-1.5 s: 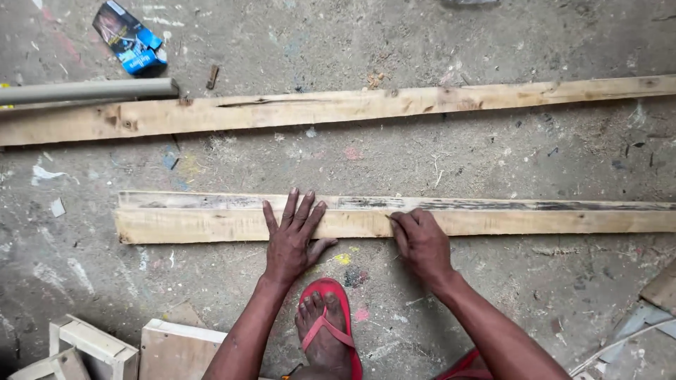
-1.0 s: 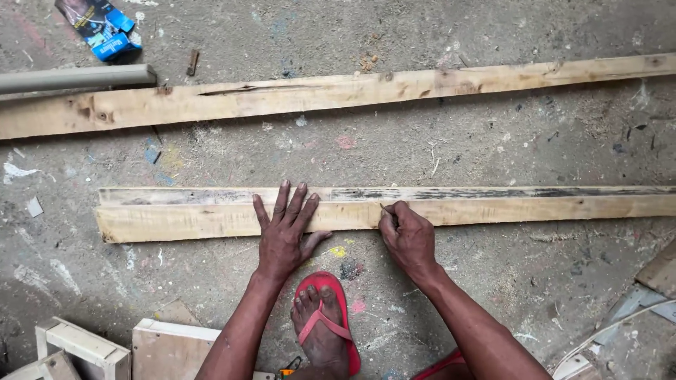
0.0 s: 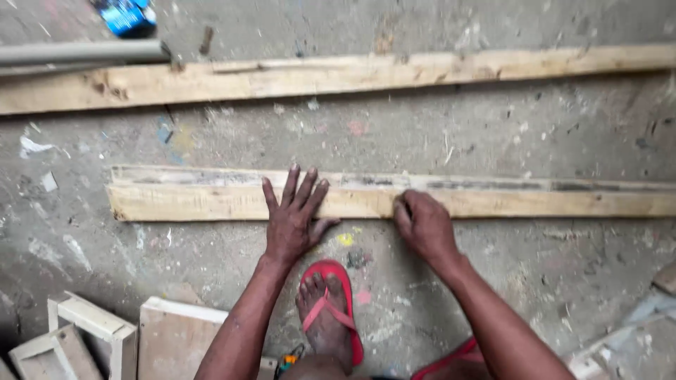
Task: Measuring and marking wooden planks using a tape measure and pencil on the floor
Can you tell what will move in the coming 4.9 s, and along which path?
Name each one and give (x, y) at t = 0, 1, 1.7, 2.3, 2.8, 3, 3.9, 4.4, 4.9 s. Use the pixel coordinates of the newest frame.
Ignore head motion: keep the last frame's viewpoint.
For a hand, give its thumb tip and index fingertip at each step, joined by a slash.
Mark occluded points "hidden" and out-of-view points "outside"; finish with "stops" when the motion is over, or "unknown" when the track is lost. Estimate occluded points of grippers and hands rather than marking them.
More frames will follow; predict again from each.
plain light wooden plank: (380, 204) (368, 210) (293, 205) (262, 198) (261, 199) (269, 207) (315, 208) (392, 205) (408, 200)
knotty wooden plank with a crack: (333, 75) (333, 75) (333, 75) (333, 75) (333, 75) (333, 75) (333, 75) (333, 75) (357, 73)
small thin nail-like marker: (399, 197) (379, 200) (244, 203) (215, 190) (219, 194) (221, 195) (373, 153) hidden hidden
left hand: (338, 221)/(328, 184) (335, 226)/(327, 188) (186, 192)/(175, 184) (173, 188)/(165, 182) (173, 185)/(165, 180) (177, 191)/(169, 186) (186, 196)/(162, 165) (228, 148)/(217, 131) (303, 101)/(299, 61)
right hand: (399, 208)/(400, 206) (381, 204)/(381, 203) (248, 215)/(251, 210) (218, 197)/(220, 203) (211, 232)/(222, 232) (223, 203)/(233, 204) (368, 186)/(368, 169) (438, 222)/(446, 183) (424, 214)/(426, 184)

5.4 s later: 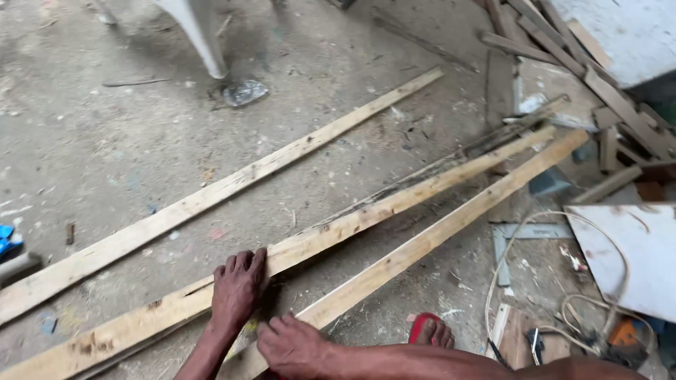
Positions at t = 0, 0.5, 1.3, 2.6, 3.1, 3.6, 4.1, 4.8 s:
plain light wooden plank: (396, 262) (375, 251) (326, 248) (301, 255) (296, 264) (326, 230) (311, 230) (329, 230)
knotty wooden plank with a crack: (301, 245) (305, 244) (304, 245) (288, 247) (283, 258) (308, 232) (290, 237) (307, 242)
left hand: (266, 276)/(261, 250) (277, 273)/(264, 245) (185, 312)/(187, 305) (214, 325)/(202, 286) (204, 325)/(190, 292) (243, 285)/(239, 257) (214, 283)/(209, 263) (255, 283)/(242, 260)
right hand: (275, 354)/(273, 342) (260, 343)/(260, 334) (298, 265)/(287, 249) (314, 244)/(309, 235) (323, 241)/(317, 243) (491, 161)/(494, 146) (467, 166)/(467, 157) (464, 168)/(470, 165)

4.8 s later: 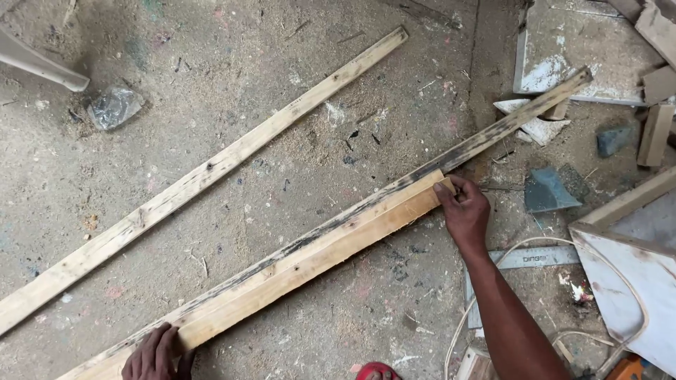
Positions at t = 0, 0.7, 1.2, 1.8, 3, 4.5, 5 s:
plain light wooden plank: (259, 297) (264, 293) (279, 307) (250, 349) hidden hidden hidden
knotty wooden plank with a crack: (254, 284) (259, 279) (274, 296) (249, 334) (273, 341) (289, 349) (275, 355)
left hand: (193, 350)/(172, 329) (206, 349)/(196, 318) (220, 357)/(209, 331) (208, 356)/(197, 349) (215, 363)/(213, 353) unknown
right hand: (437, 190)/(449, 178) (432, 190)/(440, 188) (447, 213)/(453, 209) (392, 261)/(394, 241) (435, 260)/(441, 237) (455, 266)/(448, 250) (437, 278)/(434, 278)

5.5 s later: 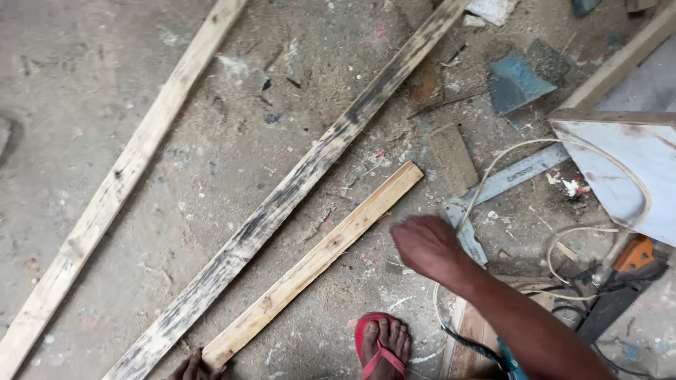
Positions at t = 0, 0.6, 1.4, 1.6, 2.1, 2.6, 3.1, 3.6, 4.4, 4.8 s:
plain light wooden plank: hidden hidden (200, 352) (200, 352) (200, 354) (200, 356) (216, 345) (222, 339) (216, 340) (215, 337)
knotty wooden plank with a crack: (254, 320) (256, 323) (210, 357) (212, 358) (209, 363) (207, 368) (215, 363) (220, 357) (215, 358) (220, 351)
small thin nail-like marker: (376, 207) (379, 202) (272, 298) (276, 306) (292, 267) (294, 264) (273, 303) (268, 303) (267, 302) (261, 290)
left hand: (233, 355)/(198, 340) (230, 363)/(202, 348) (218, 367)/(193, 352) (224, 367)/(196, 353) (226, 372)/(198, 355) outside/(190, 371) outside/(189, 369) outside/(192, 369) outside/(189, 369) (209, 377)/(189, 364)
right hand: (404, 238)/(406, 241) (392, 209)/(386, 202) (285, 303)/(278, 296) (285, 309)/(279, 305) (300, 269)/(292, 262) (301, 266)/(295, 261) (281, 303)/(278, 299) (277, 308)/(274, 307) (276, 304)/(275, 305) (299, 300)/(296, 297)

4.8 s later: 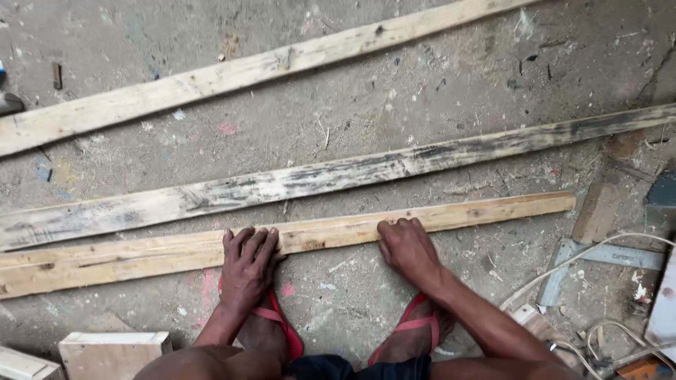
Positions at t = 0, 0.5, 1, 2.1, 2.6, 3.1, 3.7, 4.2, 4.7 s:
plain light wooden plank: (301, 225) (299, 230) (297, 234) (334, 161) (338, 155) (368, 155) (369, 155) (371, 154) (364, 152)
knotty wooden plank with a crack: (301, 239) (299, 244) (299, 249) (337, 179) (339, 172) (367, 171) (369, 171) (370, 171) (363, 169)
small thin nail-like marker: (383, 217) (388, 201) hidden (598, 81) (508, 121) (418, 161) (416, 162) (425, 166) hidden
left hand: (282, 253)/(277, 230) (289, 256)/(282, 235) (288, 261)/(279, 233) (270, 196)/(239, 199) (270, 186)/(249, 170) (269, 185)/(253, 167) (275, 183)/(258, 164) stops
right hand: (390, 247)/(388, 242) (387, 231)/(382, 212) (383, 236)/(386, 222) (589, 127)/(597, 100) (581, 119)/(586, 99) (421, 176)/(420, 164) (419, 176)/(417, 172) (428, 175)/(427, 174) (434, 191)/(436, 195)

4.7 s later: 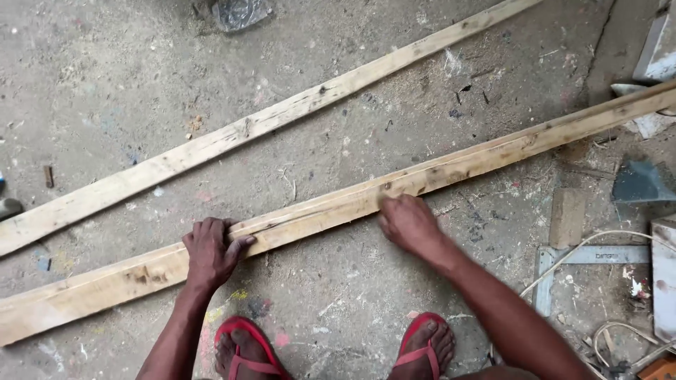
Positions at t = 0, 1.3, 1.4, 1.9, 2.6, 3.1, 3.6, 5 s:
plain light wooden plank: (333, 197) (220, 238) (217, 239) (212, 242) (206, 243) (214, 250) (202, 242) (133, 272)
knotty wooden plank with a crack: (333, 212) (226, 254) (223, 255) (216, 257) (210, 259) (218, 266) (206, 257) (140, 287)
small thin nail-like marker: hidden hidden hidden (201, 254) (202, 251) (206, 249) (210, 247) (62, 311)
left hand: (254, 239)/(236, 226) (136, 289)/(124, 278) (136, 287)/(126, 277) (134, 288)/(124, 276) (133, 288)/(124, 275) (145, 286)/(132, 275) (137, 285)/(125, 273) (114, 290)/(105, 294)
right hand: (395, 220)/(398, 223) (240, 215)/(246, 215) (223, 242)/(225, 239) (208, 261)/(207, 257) (207, 260)/(208, 259) (211, 268)/(222, 268) (217, 261)/(216, 260) (61, 319)/(79, 316)

